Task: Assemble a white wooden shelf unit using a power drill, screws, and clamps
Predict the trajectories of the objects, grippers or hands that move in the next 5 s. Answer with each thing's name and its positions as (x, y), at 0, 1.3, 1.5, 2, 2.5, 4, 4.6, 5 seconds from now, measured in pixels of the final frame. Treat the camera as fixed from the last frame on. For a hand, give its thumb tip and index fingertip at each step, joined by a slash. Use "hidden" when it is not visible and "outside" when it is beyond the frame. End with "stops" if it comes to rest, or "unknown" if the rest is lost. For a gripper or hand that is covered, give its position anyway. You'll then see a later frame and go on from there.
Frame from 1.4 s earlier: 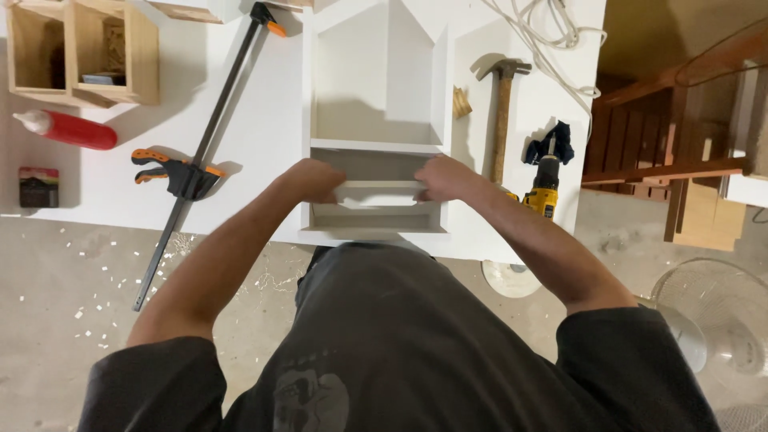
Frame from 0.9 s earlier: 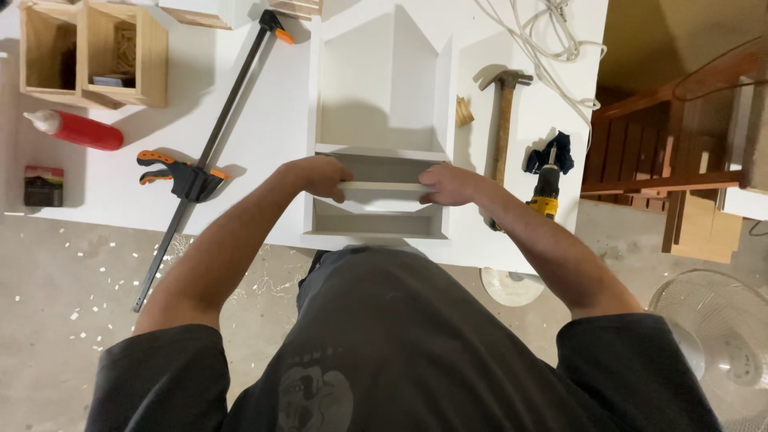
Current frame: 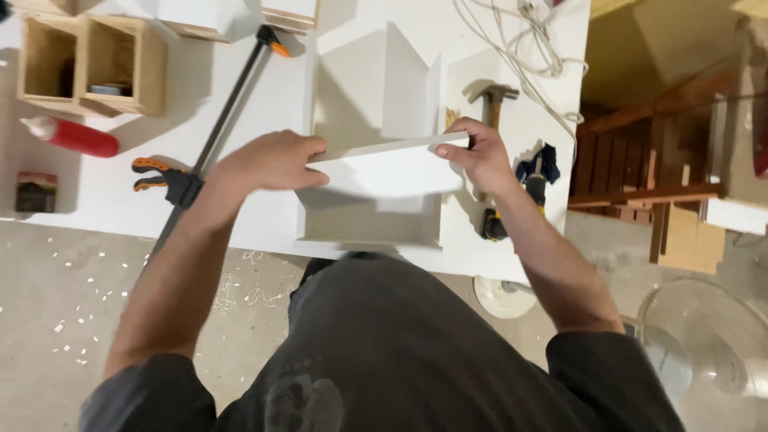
white wooden shelf frame: (374, 150) (374, 150) (374, 150) (374, 150) (366, 161) (344, 124) (355, 177) (369, 182)
plain white shelf board: (386, 166) outside outside outside stops
left hand: (324, 182)/(321, 161) (210, 5)/outside outside (263, 62)/(258, 56) (272, 121)/(285, 132) (346, 17)/(322, 3) (430, 145)/(421, 128) (429, 167)/(419, 152)
right hand: (432, 152)/(441, 142) (392, 243)/(388, 247) (415, 260)/(409, 263) (469, 205)/(456, 209) (478, 112)/(453, 128) (416, 153)/(395, 169) (343, 233)/(333, 231) (334, 228)/(316, 224)

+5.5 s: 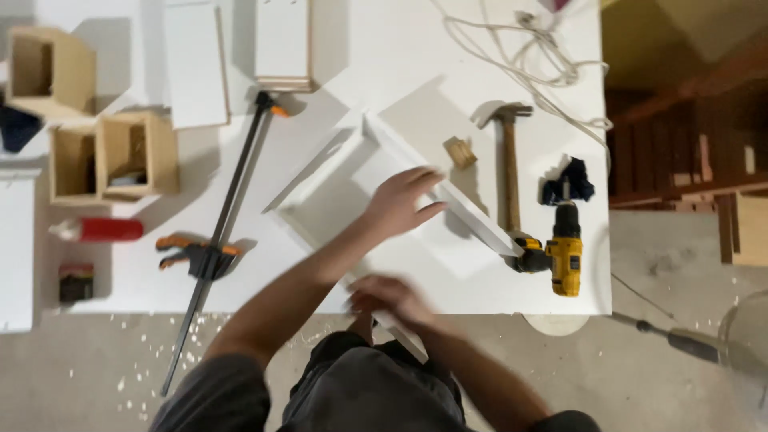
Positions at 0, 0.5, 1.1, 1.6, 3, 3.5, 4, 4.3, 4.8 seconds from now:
white wooden shelf frame: (390, 228) (381, 221) (379, 190) (376, 184) (377, 187) (380, 186) (375, 177) stops
left hand: (434, 205)/(438, 179) (362, 279)/(308, 258) (319, 197)/(303, 165) (320, 203)/(296, 171) (324, 199)/(295, 176) (325, 253)/(308, 237) (435, 314)/(407, 262) (329, 306)/(361, 272) (239, 274)/(242, 289)
right hand: (373, 277)/(354, 282) (440, 198)/(438, 174) (438, 207)/(449, 186) (416, 141)/(439, 122) (414, 170)/(424, 174) (445, 239)/(456, 225) (445, 268)/(379, 281) (361, 377)/(339, 325) (369, 301)/(378, 309)

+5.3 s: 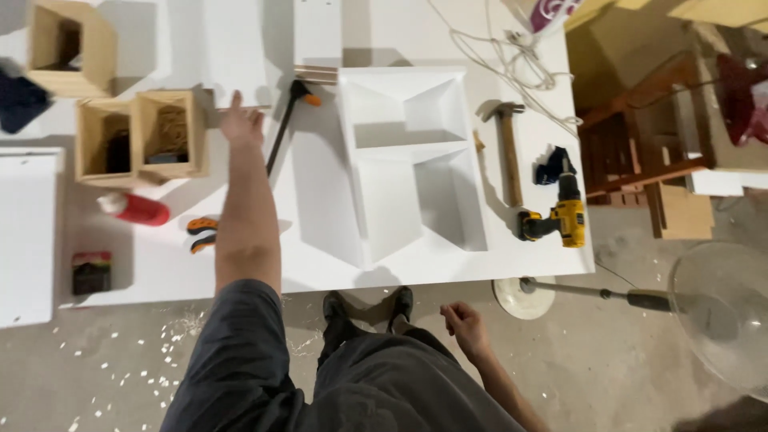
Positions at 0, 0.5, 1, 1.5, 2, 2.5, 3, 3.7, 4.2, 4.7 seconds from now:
plain white shelf board: (236, 54) (281, 70) (416, 227) (415, 230) (413, 244) (415, 250) (421, 253) stops
black and orange bar clamp: (262, 198) (262, 198) (262, 198) (262, 198) (262, 198) (262, 198) (262, 198) (246, 231) (262, 235) (340, 241)
left hand: (238, 91)/(239, 97) (283, 145)/(237, 133) (399, 271)/(385, 262) (377, 270)/(374, 266) (373, 257)/(375, 251) (373, 265)/(375, 256) (308, 240)/(288, 230) (247, 249)/(227, 274) (244, 283)/(214, 295) (311, 253)/(279, 248)
right hand: (443, 306)/(443, 319) (457, 278)/(456, 284) (445, 194)/(432, 182) (443, 212)/(435, 207) (448, 245)/(444, 233) (450, 253)/(447, 242) (457, 262)/(454, 237) (495, 224)/(493, 215) (510, 217)/(507, 208) (513, 209)/(515, 199)

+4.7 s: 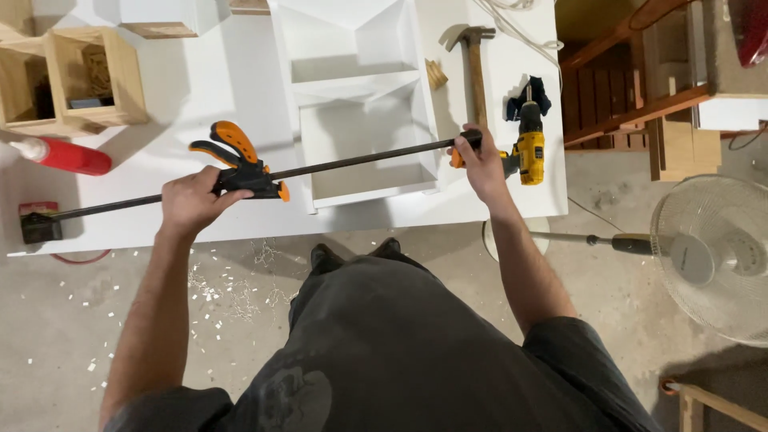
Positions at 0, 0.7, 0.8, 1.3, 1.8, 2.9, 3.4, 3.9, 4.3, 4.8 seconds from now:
black and orange bar clamp: (270, 178) (286, 195) (286, 192) (284, 193) stops
left hand: (247, 193)/(212, 188) (263, 209)/(250, 205) (264, 207)/(250, 203) (266, 206)/(255, 201) (262, 209)/(257, 199) (268, 209)/(256, 199) (323, 215)/(314, 204) stops
right hand: (459, 138)/(464, 128) (450, 161)/(455, 153) (450, 163)/(455, 156) (445, 168)/(451, 163) (268, 149)/(264, 143) (327, 180)/(324, 169) (437, 191)/(436, 180) (437, 189)/(436, 179) (436, 190)/(437, 181) (436, 189)/(439, 189)

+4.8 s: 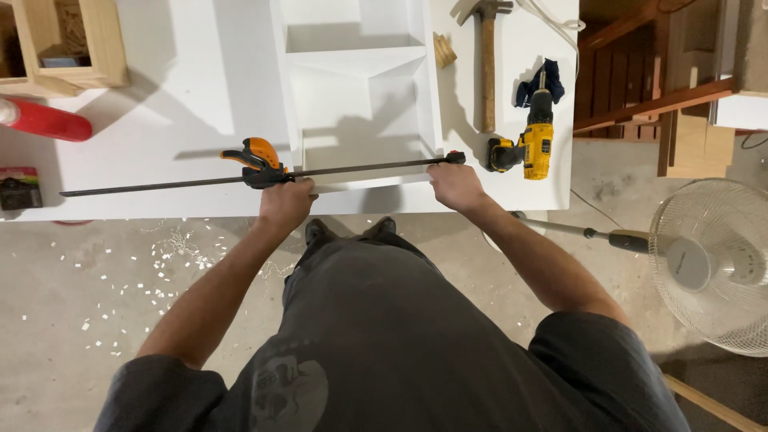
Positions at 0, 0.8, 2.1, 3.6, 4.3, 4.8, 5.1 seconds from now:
plain white shelf board: (370, 182) (371, 183) (370, 183) (376, 177) (386, 164) stops
black and orange bar clamp: (266, 178) (266, 178) (266, 178) (270, 181) (296, 184) stops
left hand: (312, 199)/(306, 193) (310, 201)/(307, 188) (315, 199)/(309, 190) (321, 217)/(314, 196) (320, 208)/(313, 196) (341, 201)/(337, 189) (330, 209)/(324, 208)
right hand: (432, 181)/(435, 180) (435, 185)/(434, 175) (332, 174)/(329, 151) (235, 131)/(247, 162) (432, 106)/(441, 107) (436, 80)/(443, 74) (413, 118)/(411, 125)

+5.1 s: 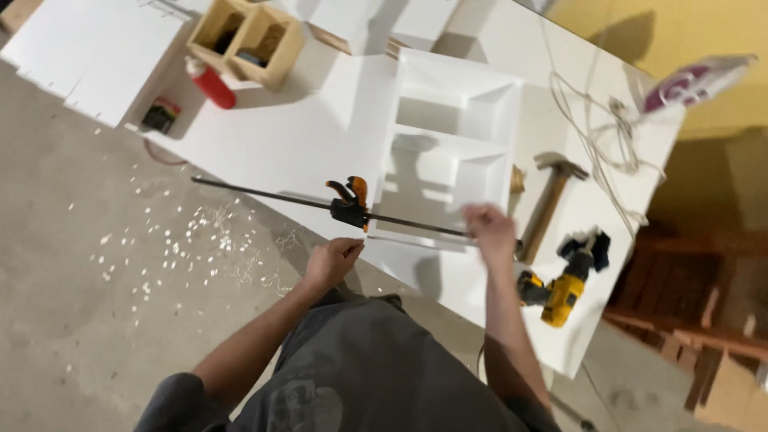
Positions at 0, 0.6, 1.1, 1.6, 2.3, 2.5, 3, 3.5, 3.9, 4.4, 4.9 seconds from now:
white panel with drilled holes: (124, 66) (124, 66) (124, 66) (129, 58) (41, 29) (113, 63) (325, 289) (417, 304) (430, 262) (436, 247) (433, 249)
left hand: (365, 245)/(360, 243) (209, 213)/(196, 196) (80, 96)/(91, 114) (65, 83)/(68, 101) (56, 71)/(68, 71) (113, 84)/(122, 82) (295, 287)/(297, 268) (325, 271)/(331, 258) (367, 263)/(372, 246) (371, 247)/(370, 234) (371, 247)/(362, 236)
right hand: (470, 212)/(466, 217) (245, 252)/(239, 240) (136, 145)/(137, 154) (137, 85)/(160, 94) (72, 64)/(96, 65) (141, 94)/(169, 94) (313, 308)/(331, 302) (423, 306)/(417, 301) (434, 264)/(431, 263) (478, 282)/(498, 280) (478, 263)/(487, 264)

